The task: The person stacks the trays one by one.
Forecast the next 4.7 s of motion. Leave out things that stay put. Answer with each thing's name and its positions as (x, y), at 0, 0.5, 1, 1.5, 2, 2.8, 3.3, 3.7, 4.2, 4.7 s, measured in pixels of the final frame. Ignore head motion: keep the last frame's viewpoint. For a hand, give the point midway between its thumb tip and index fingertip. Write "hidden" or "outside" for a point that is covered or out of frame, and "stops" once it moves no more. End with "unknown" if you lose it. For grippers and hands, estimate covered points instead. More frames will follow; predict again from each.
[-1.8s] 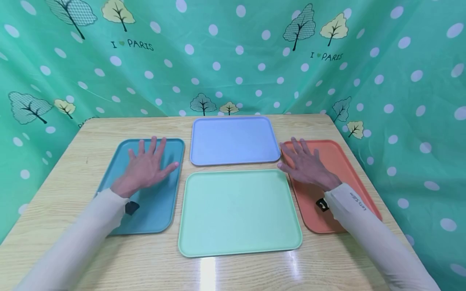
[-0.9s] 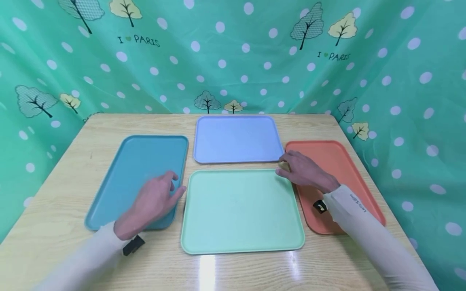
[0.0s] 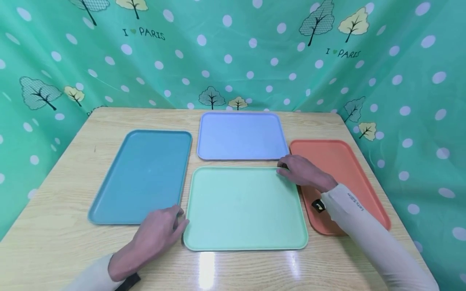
mint green tray: (245, 206) (245, 206) (243, 202) (242, 200) (239, 199) (239, 198) (240, 198) (241, 200) (240, 204) (238, 206)
left hand: (180, 220) (183, 224) (181, 212) (180, 203) (179, 191) (178, 180) (184, 169) (190, 164) (195, 159) (199, 157)
right hand: (276, 170) (277, 169) (278, 170) (278, 170) (276, 172) (277, 177) (281, 185) (285, 193) (284, 205) (283, 211)

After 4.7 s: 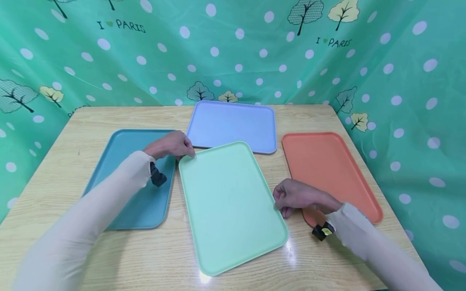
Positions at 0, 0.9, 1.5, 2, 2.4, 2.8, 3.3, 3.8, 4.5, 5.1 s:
left hand: (188, 156) (194, 155) (196, 155) (197, 157) (199, 157) (200, 157) (201, 157) (200, 155) (201, 154) (197, 149)
right hand: (276, 209) (271, 211) (266, 197) (264, 190) (265, 191) (265, 193) (264, 193) (264, 192) (264, 191) (271, 183)

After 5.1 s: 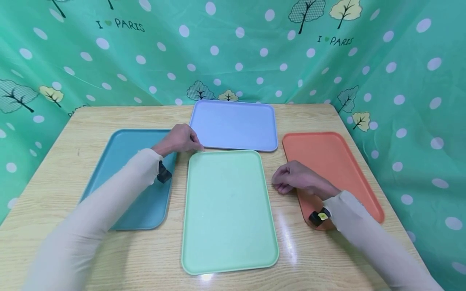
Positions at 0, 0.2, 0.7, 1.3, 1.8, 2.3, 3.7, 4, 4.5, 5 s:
left hand: (197, 149) (192, 141) (186, 125) stops
right hand: (271, 183) (276, 175) (276, 156) (273, 151) (270, 153) (269, 150) (273, 148) stops

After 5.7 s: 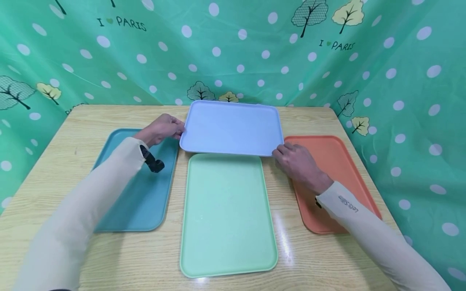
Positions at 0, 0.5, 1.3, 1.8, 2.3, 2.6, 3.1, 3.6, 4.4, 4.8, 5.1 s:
lavender blue tray: (233, 127) (231, 133) (229, 143) (226, 148) (225, 152) (224, 154) (223, 158) (222, 161) (220, 166) stops
left hand: (180, 128) (177, 134) (174, 143) (170, 149) (169, 152) (168, 154) (167, 157) (165, 159) (164, 162) stops
right hand: (275, 156) (275, 163) (275, 176) (271, 184) (270, 189) (270, 191) (268, 196) (266, 199) (263, 206) (263, 209) (264, 211)

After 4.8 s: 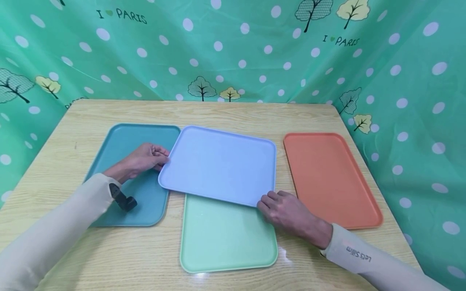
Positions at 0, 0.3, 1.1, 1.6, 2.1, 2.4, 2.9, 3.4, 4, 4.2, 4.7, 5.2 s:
left hand: (165, 160) (165, 160) (165, 160) (165, 162) (164, 167) (162, 168) (160, 171) (159, 174) (156, 179) stops
right hand: (264, 206) (264, 208) (263, 210) (261, 211) (263, 199) (265, 187) (271, 171) (278, 155) (275, 149) (275, 148) (272, 144) (268, 142)

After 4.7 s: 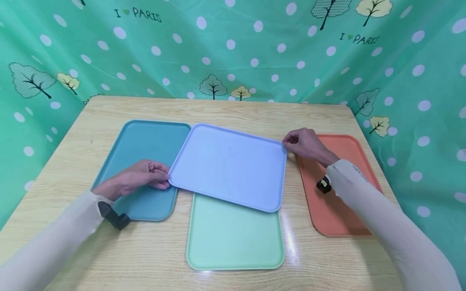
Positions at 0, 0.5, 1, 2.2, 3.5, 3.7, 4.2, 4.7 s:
lavender blue tray: (230, 166) (230, 165) (230, 166) (231, 167) (235, 178) (236, 179) (236, 188) (234, 199)
left hand: (166, 178) (166, 178) (166, 178) (166, 172) (170, 154) (172, 153) (176, 151) (180, 151)
right hand: (282, 145) (278, 143) (274, 140) (279, 145) (293, 173) (293, 178) (294, 194) (289, 215)

